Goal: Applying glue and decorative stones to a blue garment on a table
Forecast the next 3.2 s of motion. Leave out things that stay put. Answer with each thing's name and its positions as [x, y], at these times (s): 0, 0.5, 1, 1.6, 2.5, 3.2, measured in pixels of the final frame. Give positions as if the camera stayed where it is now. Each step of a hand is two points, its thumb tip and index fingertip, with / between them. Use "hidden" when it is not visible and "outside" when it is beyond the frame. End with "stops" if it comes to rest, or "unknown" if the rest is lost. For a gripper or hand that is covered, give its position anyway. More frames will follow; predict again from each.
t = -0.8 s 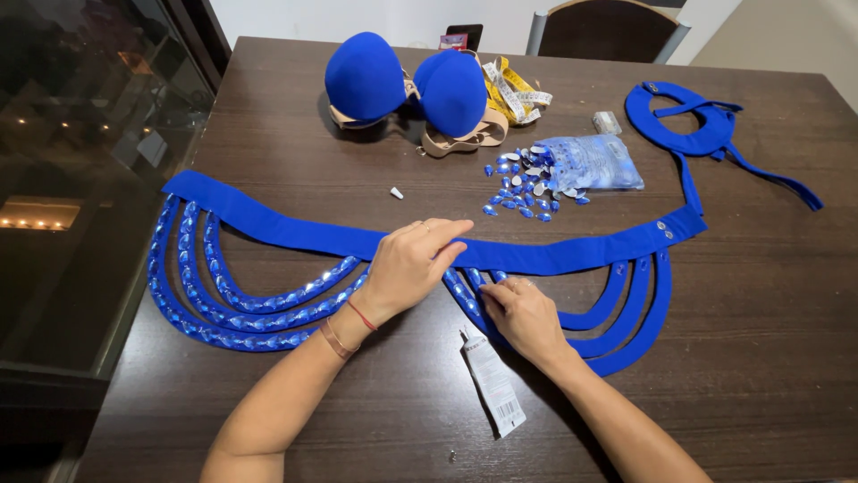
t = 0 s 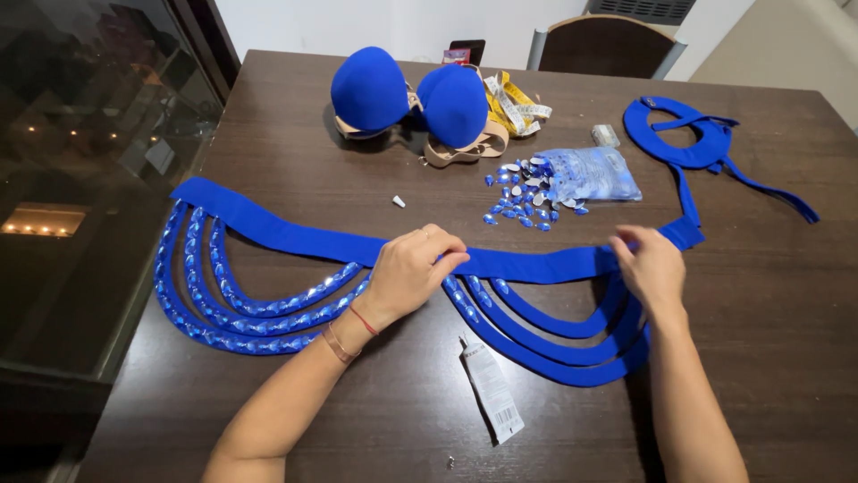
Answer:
white glue tube: [492, 390] [492, 390] [492, 390] [492, 390] [482, 416] [576, 319]
oval blue rhinestone with silver back: hidden hidden hidden hidden [458, 243] [485, 307]
left hand: [464, 254]/[464, 247] [471, 261]/[448, 262] [477, 261]/[476, 256] [507, 276]/[507, 246] [460, 264]/[464, 232] [478, 328]/[495, 299]
right hand: [614, 240]/[619, 229] [567, 202]/[583, 201] [551, 206]/[559, 208] [502, 259]/[496, 259] [473, 391]/[459, 385] [526, 322]/[536, 309]

